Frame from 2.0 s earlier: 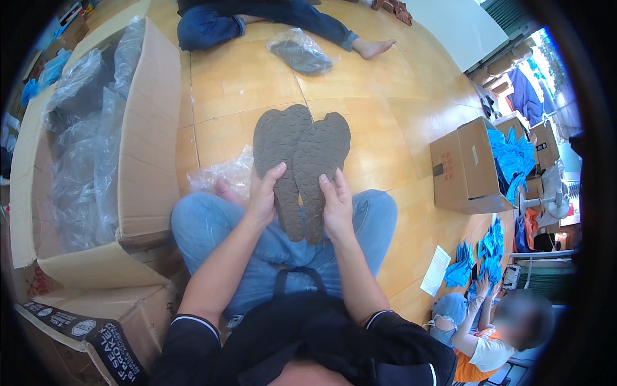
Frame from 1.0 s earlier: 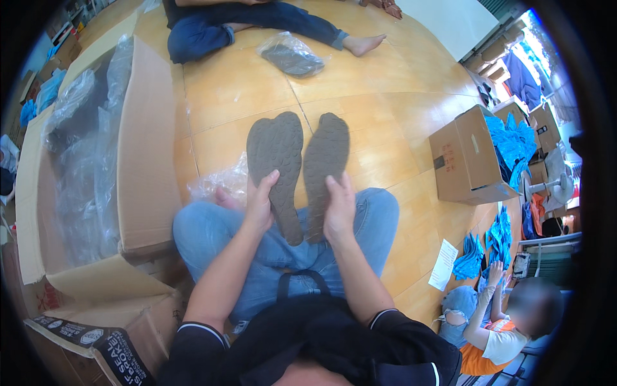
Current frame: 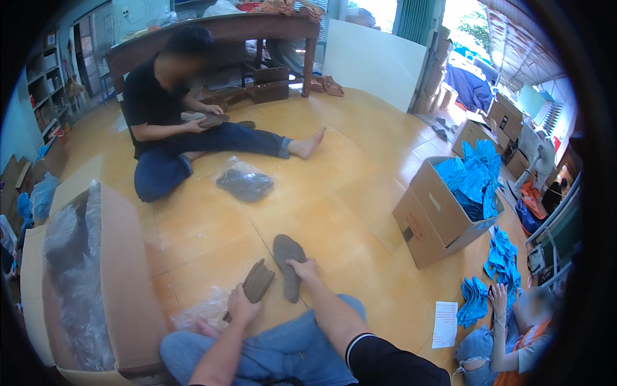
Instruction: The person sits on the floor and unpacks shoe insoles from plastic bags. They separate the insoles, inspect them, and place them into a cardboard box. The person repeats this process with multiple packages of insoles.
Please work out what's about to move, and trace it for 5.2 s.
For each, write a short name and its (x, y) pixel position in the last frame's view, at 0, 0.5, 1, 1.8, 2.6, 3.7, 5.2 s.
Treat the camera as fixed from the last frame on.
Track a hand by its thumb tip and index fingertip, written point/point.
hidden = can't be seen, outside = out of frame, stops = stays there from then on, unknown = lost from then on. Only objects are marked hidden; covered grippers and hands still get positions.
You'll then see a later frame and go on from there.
stack of brown insoles: (256, 284) (250, 283) (268, 275) (264, 277) (280, 264) (274, 305) (271, 308)
small stack of brown insoles: (289, 262) (270, 275) hidden hidden hidden hidden hidden
clear plastic bag: (202, 312) (202, 312) (202, 312) (202, 312) (210, 316) (199, 285) (240, 265)
left hand: (259, 303)/(240, 285) (266, 297)/(241, 286) (265, 298)/(262, 288) (246, 257)/(242, 253) (237, 300)/(231, 300) (200, 299)/(211, 288) (246, 298)/(265, 280)
right hand: (287, 263)/(307, 259) (267, 287)/(274, 256) (268, 295)/(280, 257) (270, 299)/(265, 262) (279, 274)/(286, 256) (284, 300)/(266, 303) (274, 312)/(272, 291)

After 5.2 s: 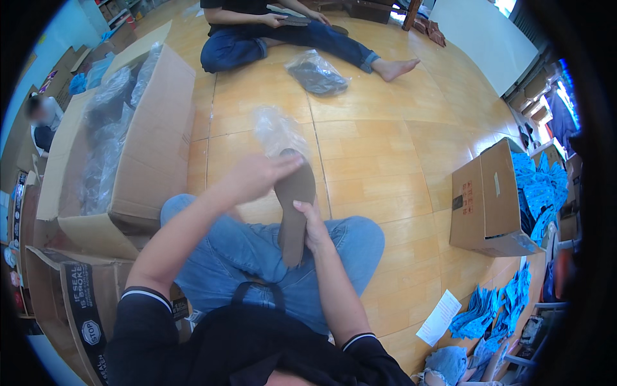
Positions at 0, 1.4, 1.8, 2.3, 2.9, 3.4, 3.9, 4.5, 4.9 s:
stack of brown insoles: (294, 201) (306, 189) (286, 175) (265, 179) (272, 183) (268, 191) (260, 194) (258, 187) (235, 175)
clear plastic bag: (280, 135) (287, 170) (268, 170) (256, 181) (265, 187) (262, 193) (252, 193) (244, 176) (212, 150)
left hand: (273, 176)/(300, 164) (307, 201)/(280, 177) (282, 184)/(289, 178) (272, 182)/(292, 181) (271, 185)/(292, 183) (262, 190)/(286, 188) (231, 191)/(267, 184) (217, 209)/(254, 213) (216, 169)/(282, 148)
right hand: (296, 205)/(303, 185) (313, 194)/(304, 179) (300, 195)/(296, 189) (292, 175)/(295, 175) (299, 179)/(306, 176) (282, 203)/(293, 185) (266, 212)/(264, 192) (275, 164)/(270, 149) (197, 29)/(209, 36)

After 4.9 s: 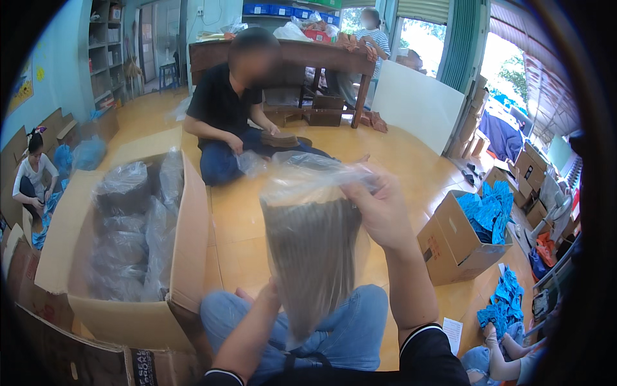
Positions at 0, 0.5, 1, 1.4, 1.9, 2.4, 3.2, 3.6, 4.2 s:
stack of brown insoles: (310, 259) (302, 285) (299, 248) (173, 132) (138, 246) (157, 254) (157, 253) (157, 252) hidden
clear plastic bag: (310, 241) (302, 275) (298, 237) (173, 131) (139, 242) (156, 250) (157, 249) (157, 248) hidden
left hand: (299, 256)/(324, 242) (267, 291)/(295, 273) (277, 275)/(301, 256) (161, 79)/(185, 78) (120, 245)/(134, 248) (144, 251)/(156, 259) (241, 117)/(246, 89) (297, 322)/(289, 304) (302, 339)/(302, 315)
right hand: (344, 181)/(339, 182) (331, 200)/(339, 178) (322, 310)/(318, 257) (331, 274)/(328, 266) (326, 285)/(330, 274) (320, 289)/(326, 276) (320, 279)/(319, 278) (344, 284)/(344, 277) outside

